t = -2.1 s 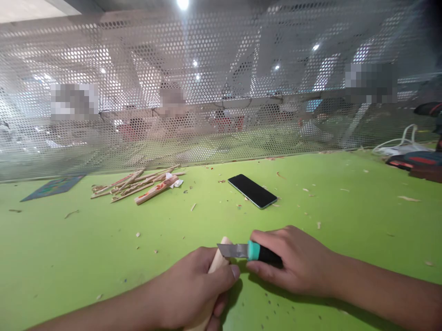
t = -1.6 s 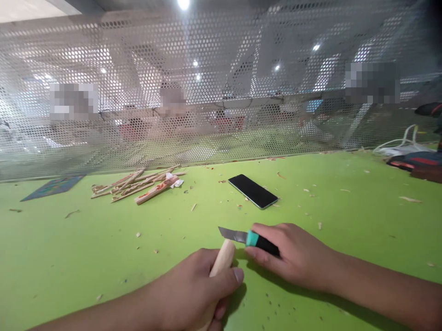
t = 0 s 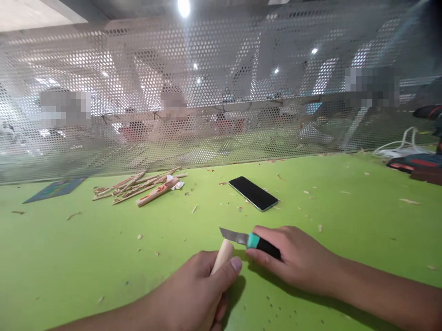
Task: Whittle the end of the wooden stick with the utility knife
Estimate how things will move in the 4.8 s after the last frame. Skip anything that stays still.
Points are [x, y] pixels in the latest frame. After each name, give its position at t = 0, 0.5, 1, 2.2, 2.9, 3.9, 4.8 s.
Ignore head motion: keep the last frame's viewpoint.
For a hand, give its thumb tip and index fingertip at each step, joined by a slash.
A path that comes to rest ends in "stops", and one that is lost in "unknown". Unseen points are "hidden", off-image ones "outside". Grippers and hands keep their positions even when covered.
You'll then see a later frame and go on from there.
pale wooden stick: [219, 266] [220, 266] [218, 265] [218, 265] [217, 265] [218, 262] [224, 243]
teal and black utility knife: [253, 241] [255, 246] [256, 251] [257, 221] [257, 250] [255, 251] [257, 240]
left hand: [243, 252]/[228, 297] [247, 255]/[235, 294] [249, 255]/[241, 281] [243, 252]/[230, 296] [246, 260]/[240, 281] [246, 252]/[235, 286] [231, 241]/[231, 276]
right hand: [241, 249]/[264, 254] [243, 263]/[265, 262] [246, 269]/[267, 266] [246, 228]/[264, 242] [248, 269]/[269, 266] [243, 268]/[267, 269] [246, 251]/[269, 260]

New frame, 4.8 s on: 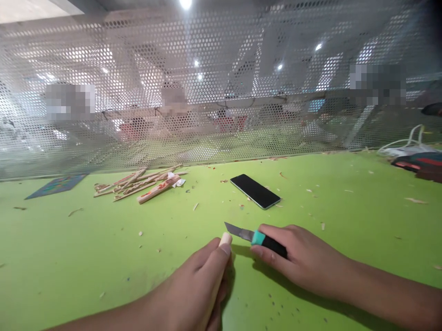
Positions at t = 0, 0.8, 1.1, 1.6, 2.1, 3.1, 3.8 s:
pale wooden stick: [225, 241] [217, 263] [217, 263] [216, 262] [215, 260] [219, 265] [218, 269]
teal and black utility knife: [258, 238] [258, 247] [257, 249] [258, 254] [258, 256] [261, 242] [261, 259]
left hand: [233, 239]/[233, 274] [242, 260]/[239, 262] [240, 263]/[233, 264] [249, 261]/[234, 266] [249, 261]/[218, 300] [250, 273]/[240, 272] [258, 281]/[236, 281]
right hand: [247, 249]/[271, 258] [248, 263]/[269, 261] [247, 266]/[265, 262] [249, 273]/[268, 266] [246, 275]/[267, 268] [251, 260]/[270, 259] [253, 278]/[273, 270]

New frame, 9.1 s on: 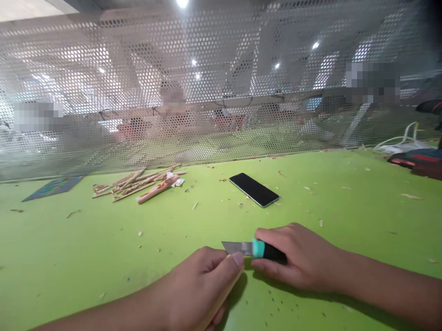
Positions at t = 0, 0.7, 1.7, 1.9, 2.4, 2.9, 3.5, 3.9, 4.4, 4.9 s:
pale wooden stick: [209, 326] [192, 287] [185, 309] [182, 316] [178, 321] [179, 319] [183, 316] [182, 313] [177, 317] [185, 313]
teal and black utility knife: [258, 248] [258, 230] [255, 237] [255, 238] [254, 242] [254, 241] [258, 250] [256, 248] [254, 238] [256, 242]
left hand: [250, 257]/[234, 296] [223, 221]/[222, 264] [248, 271]/[224, 285] [249, 273]/[231, 287] [249, 277]/[229, 288] [248, 278]/[227, 288] [250, 277]/[236, 276] [248, 274]/[233, 277] [243, 269]/[219, 284] [241, 290]/[227, 280]
right hand: [249, 270]/[270, 262] [247, 244]/[270, 248] [246, 252]/[267, 252] [245, 254]/[266, 251] [246, 258]/[264, 252] [246, 257]/[265, 252] [250, 270]/[269, 260] [249, 268]/[267, 258] [245, 249]/[263, 249] [248, 258]/[261, 252]

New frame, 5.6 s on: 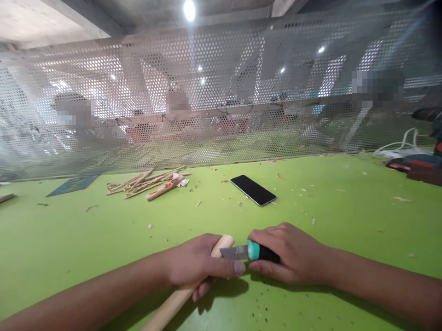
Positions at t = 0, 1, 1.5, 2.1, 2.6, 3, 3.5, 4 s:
pale wooden stick: [185, 292] [188, 293] [194, 291] [192, 295] [193, 287] [193, 285] [193, 285] [188, 284]
teal and black utility knife: [253, 250] [252, 246] [256, 250] [255, 239] [256, 234] [255, 246] [253, 251] [253, 244]
left hand: [251, 273]/[228, 273] [244, 262]/[218, 279] [249, 268]/[226, 283] [249, 258]/[220, 284] [249, 274]/[225, 276] [248, 273]/[230, 278] [246, 270]/[231, 278] [243, 256]/[218, 274]
right hand: [247, 269]/[260, 259] [245, 264]/[257, 254] [248, 268]/[261, 260] [247, 254]/[260, 253] [248, 247]/[264, 248] [247, 264]/[263, 257] [247, 268]/[259, 260] [246, 260]/[260, 255]

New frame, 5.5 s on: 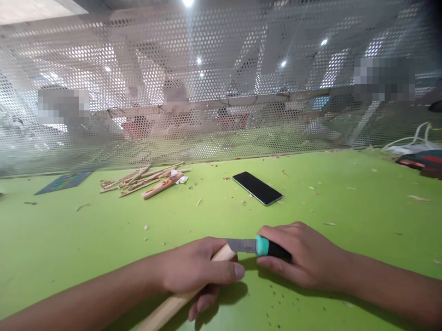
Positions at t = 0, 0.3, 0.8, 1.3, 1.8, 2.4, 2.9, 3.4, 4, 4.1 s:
pale wooden stick: [180, 299] [179, 298] [198, 290] [204, 298] [207, 293] [209, 294] [212, 298] [212, 307] stops
left hand: [246, 280]/[232, 281] [249, 287]/[235, 286] [237, 251]/[231, 271] [255, 268]/[230, 289] [248, 252]/[232, 282] [247, 252]/[231, 283] [254, 263]/[232, 288] [255, 264]/[233, 287] [251, 255]/[231, 282] [255, 261]/[233, 283]
right hand: [254, 264]/[269, 258] [256, 275]/[269, 264] [253, 260]/[268, 256] [252, 264]/[269, 257] [253, 262]/[267, 257] [252, 263]/[268, 257] [253, 269]/[269, 261] [254, 269]/[271, 261] [251, 264]/[270, 257] [253, 269]/[271, 261]

